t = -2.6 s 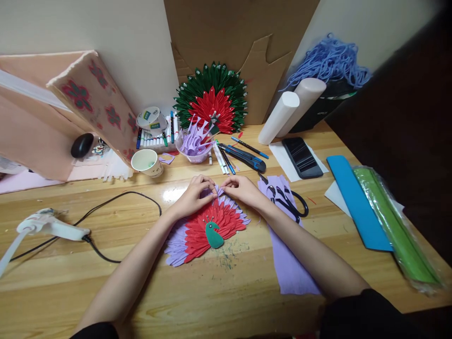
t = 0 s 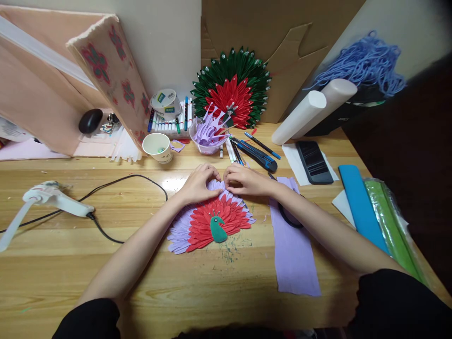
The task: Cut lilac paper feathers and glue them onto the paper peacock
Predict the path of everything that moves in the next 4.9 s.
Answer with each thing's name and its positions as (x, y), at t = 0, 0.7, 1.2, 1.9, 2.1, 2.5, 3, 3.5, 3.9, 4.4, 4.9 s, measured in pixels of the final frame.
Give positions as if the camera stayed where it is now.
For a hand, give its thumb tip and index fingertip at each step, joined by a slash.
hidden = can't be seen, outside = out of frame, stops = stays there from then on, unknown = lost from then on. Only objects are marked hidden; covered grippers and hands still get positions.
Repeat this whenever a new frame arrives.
red and lilac paper peacock: (210, 218) (211, 218) (210, 218) (210, 217) (209, 217) (209, 217) (208, 219) (212, 205) (226, 202) (242, 178) (240, 157)
left hand: (220, 190)/(221, 181) (221, 189)/(221, 181) (222, 188)/(222, 181) (198, 163)/(196, 166) (196, 160)/(195, 164) (175, 223)/(168, 200) (181, 249)/(166, 217) (200, 173)/(192, 162) (202, 157)/(199, 165) (213, 183)/(209, 174) (208, 166)/(204, 160)
right hand: (229, 189)/(231, 190) (231, 186)/(229, 188) (233, 188)/(231, 191) (232, 188)/(226, 192) (232, 190)/(226, 194) (245, 188)/(240, 185) (237, 208)/(244, 213) (254, 200)/(243, 198) (270, 195)/(258, 194) (284, 190)/(277, 185) (293, 187)/(276, 191)

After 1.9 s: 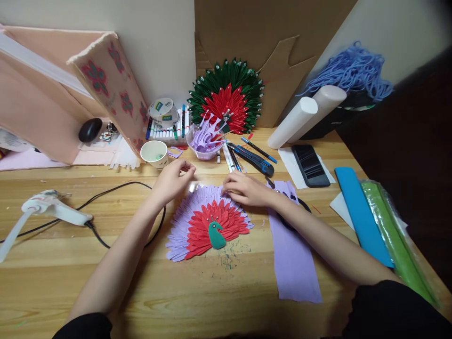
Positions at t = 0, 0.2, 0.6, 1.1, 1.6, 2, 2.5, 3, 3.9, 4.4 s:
red and lilac paper peacock: (208, 223) (208, 223) (208, 223) (206, 225) (209, 211) (222, 207) (238, 183) (234, 163) (218, 188) (235, 185)
left hand: (195, 169)/(194, 172) (193, 167)/(192, 171) (173, 230)/(166, 207) (179, 256)/(164, 224) (196, 180)/(188, 170) (198, 164)/(196, 172) (209, 189)/(206, 180) (204, 173)/(201, 167) (196, 195)/(194, 189) (208, 196)/(204, 188)
right hand: (230, 193)/(223, 197) (229, 195)/(224, 199) (243, 193)/(237, 190) (235, 214)/(241, 218) (250, 205)/(240, 203) (266, 200)/(254, 199) (280, 194)/(273, 190) (289, 191)/(273, 195) (298, 194)/(290, 188) (282, 201)/(274, 196)

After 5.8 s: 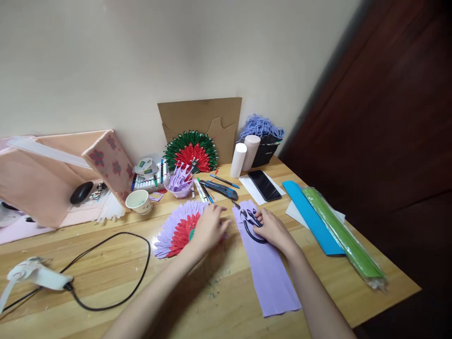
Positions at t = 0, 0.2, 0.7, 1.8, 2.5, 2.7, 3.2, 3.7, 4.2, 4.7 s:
black-handled scissors: (250, 223) (254, 218) (261, 212) (272, 198) (244, 211) (245, 210) (246, 213) (242, 213) (246, 213) (242, 217)
lilac paper scrap with cutouts: (244, 211) (245, 206) (240, 201) (241, 201) (227, 190) stops
left hand: (228, 219)/(226, 211) (245, 214)/(244, 208) (233, 191)/(233, 193) (251, 207)/(240, 198) (227, 191)/(226, 192) (231, 193)/(230, 193) (230, 192)/(230, 194) (231, 192)/(228, 193) (234, 195)/(232, 196) (230, 193)/(226, 194)
right hand: (257, 227)/(256, 219) (258, 224)/(255, 216) (265, 225)/(265, 219) (250, 206)/(252, 209) (253, 214)/(227, 228) (251, 214)/(228, 230) (245, 218)/(236, 230) (247, 218)/(232, 234) (248, 215)/(233, 231) (232, 222)/(233, 231)

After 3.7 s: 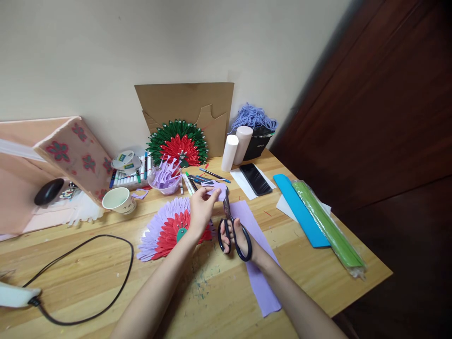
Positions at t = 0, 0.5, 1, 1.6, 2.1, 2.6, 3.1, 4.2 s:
left hand: (220, 189)/(218, 190) (224, 193)/(222, 193) (219, 191)/(215, 192) (223, 194)/(214, 193) (225, 194)/(220, 197) (228, 197)/(222, 200) (222, 192)/(214, 188) (221, 193)/(211, 188)
right hand: (237, 218)/(221, 233) (238, 215)/(223, 230) (221, 222)/(222, 229) (224, 220)/(225, 230) (237, 219)/(222, 233) (235, 219)/(224, 231) (227, 221)/(223, 232) (233, 223)/(222, 235)

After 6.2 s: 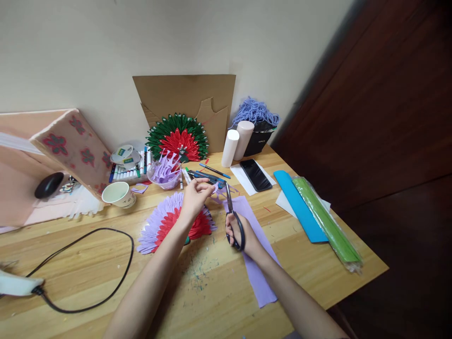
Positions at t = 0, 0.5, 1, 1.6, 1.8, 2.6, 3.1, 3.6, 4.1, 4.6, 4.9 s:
black-handled scissors: (232, 218) (246, 206) (240, 206) (240, 198) stops
lilac paper feather: (215, 188) (230, 203) (226, 201) (231, 205) stops
left hand: (217, 186)/(209, 180) (233, 210)/(232, 197) (229, 203)/(225, 196) (235, 215)/(233, 201) (235, 207)/(233, 194) (234, 206)/(237, 204) (233, 204)/(236, 202) (235, 207)/(240, 203) (237, 207)/(238, 203) (236, 206)/(235, 205) (236, 204)/(234, 206)
right hand: (230, 211)/(226, 223) (232, 205)/(233, 211) (240, 212)/(244, 210) (237, 206)/(238, 204) (237, 206)/(237, 204) (236, 207)/(235, 204) (235, 207)/(235, 203) (236, 205)/(235, 205) (238, 205)/(237, 203) (238, 206)/(234, 205) (237, 207)/(235, 206)

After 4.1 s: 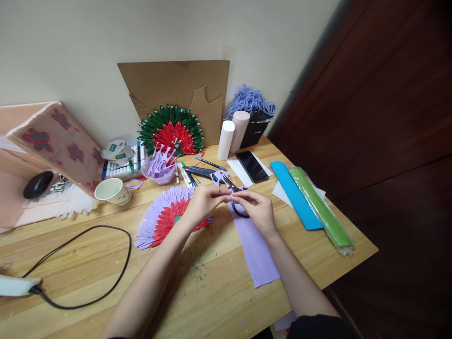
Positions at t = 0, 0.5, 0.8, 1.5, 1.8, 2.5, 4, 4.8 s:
left hand: (234, 199)/(234, 195) (233, 199)/(232, 198) (232, 197)/(230, 198) (232, 200)/(230, 203) (229, 202)/(230, 207) (229, 199)/(229, 203) (229, 202)/(234, 203) (230, 199)/(231, 201)
right hand: (234, 197)/(234, 195) (234, 198)/(231, 197) (234, 199)/(231, 198) (234, 200)/(232, 199) (235, 203)/(230, 203) (230, 200)/(229, 202) (230, 201)/(229, 205) (232, 202)/(229, 198)

